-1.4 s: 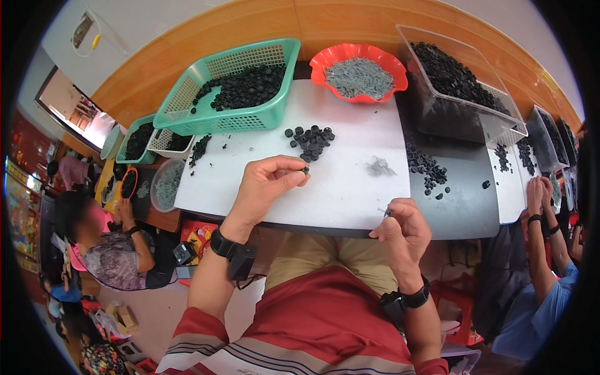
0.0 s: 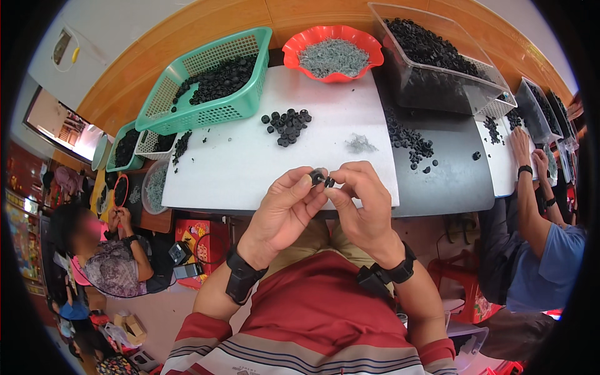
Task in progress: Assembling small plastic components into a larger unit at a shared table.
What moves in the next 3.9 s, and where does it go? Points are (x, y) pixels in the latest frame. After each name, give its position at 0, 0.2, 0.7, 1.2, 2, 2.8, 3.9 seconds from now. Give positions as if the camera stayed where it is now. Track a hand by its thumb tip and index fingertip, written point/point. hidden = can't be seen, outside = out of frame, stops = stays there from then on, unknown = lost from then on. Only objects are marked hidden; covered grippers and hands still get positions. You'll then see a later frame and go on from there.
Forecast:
round black plastic cap: (317, 177) (318, 179) (319, 182) (318, 183) (325, 188) (336, 192) (345, 195)
small black plastic insert with grey pin: (329, 182) (329, 182) (327, 186) (332, 186) (331, 191) (341, 196) (350, 200)
left hand: (300, 180)/(308, 169) (302, 181)/(310, 171) (304, 183)/(312, 175) (303, 185)/(311, 175) (311, 190)/(318, 181) (323, 197)/(330, 186) (333, 201)/(339, 191)
right hand: (328, 190)/(333, 174) (328, 190)/(332, 173) (325, 194)/(331, 178) (331, 195)/(335, 180) (329, 198)/(335, 183) (339, 201)/(345, 187) (344, 205)/(353, 193)

